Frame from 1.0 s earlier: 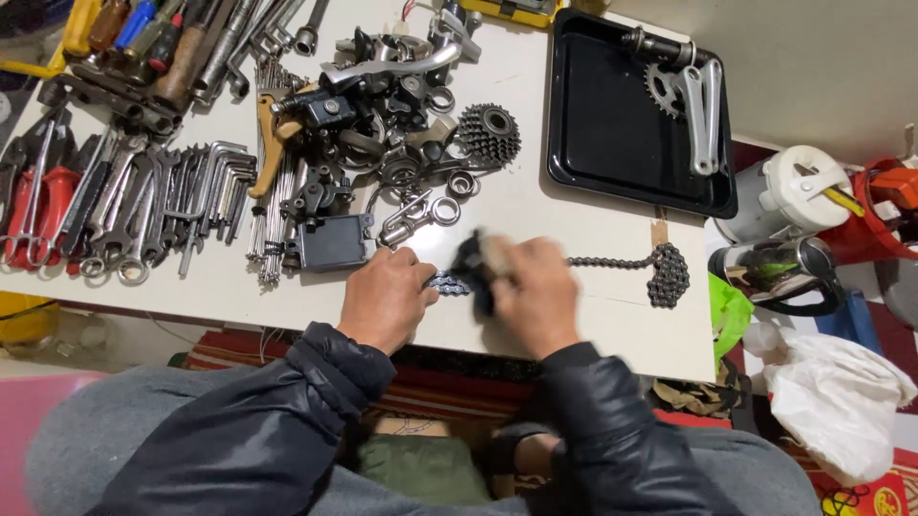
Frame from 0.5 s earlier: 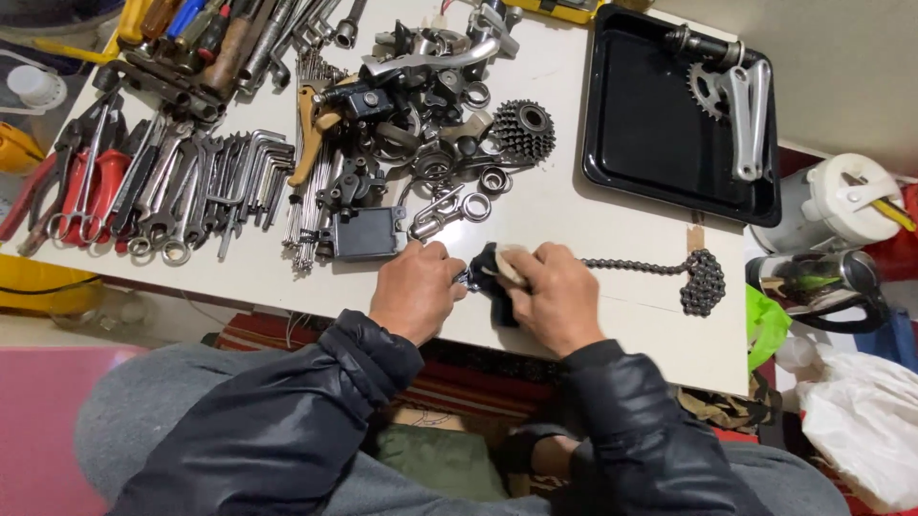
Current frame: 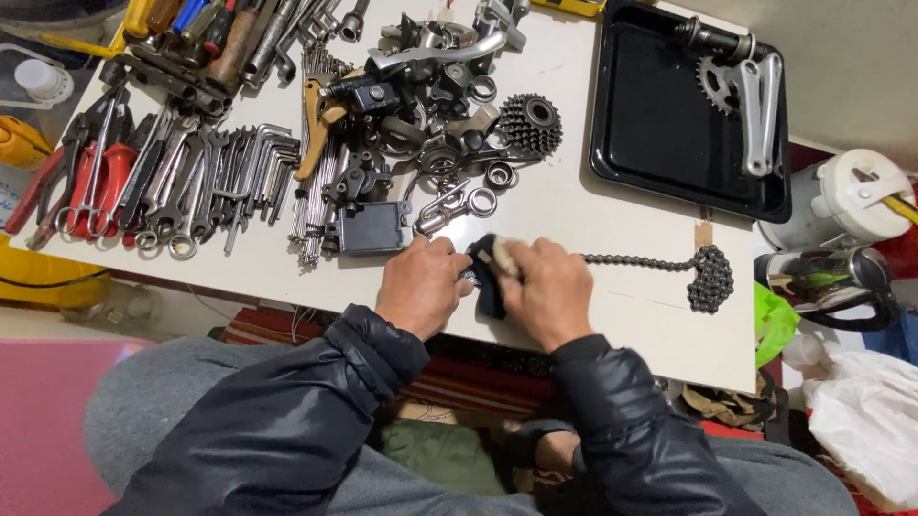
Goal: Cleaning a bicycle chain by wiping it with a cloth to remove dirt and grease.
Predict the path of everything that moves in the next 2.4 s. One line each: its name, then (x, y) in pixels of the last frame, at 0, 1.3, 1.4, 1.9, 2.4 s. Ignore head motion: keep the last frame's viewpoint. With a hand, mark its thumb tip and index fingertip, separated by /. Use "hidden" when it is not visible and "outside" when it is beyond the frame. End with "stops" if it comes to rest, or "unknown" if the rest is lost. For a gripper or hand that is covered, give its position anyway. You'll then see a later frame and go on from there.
black and beige cloth: (491, 269) (620, 270) (592, 271) (606, 264) (572, 266)
bicycle chain: (602, 259) (546, 258) (541, 259) (563, 258) (641, 264)
left hand: (467, 285)/(464, 268) (486, 289)/(479, 257) (514, 284)/(512, 249) (540, 273)/(539, 256) (548, 265)/(544, 266)
right hand: (507, 274)/(505, 255) (627, 264)/(643, 244) (600, 269)/(614, 254) (609, 265)/(636, 245) (578, 287)/(586, 262)

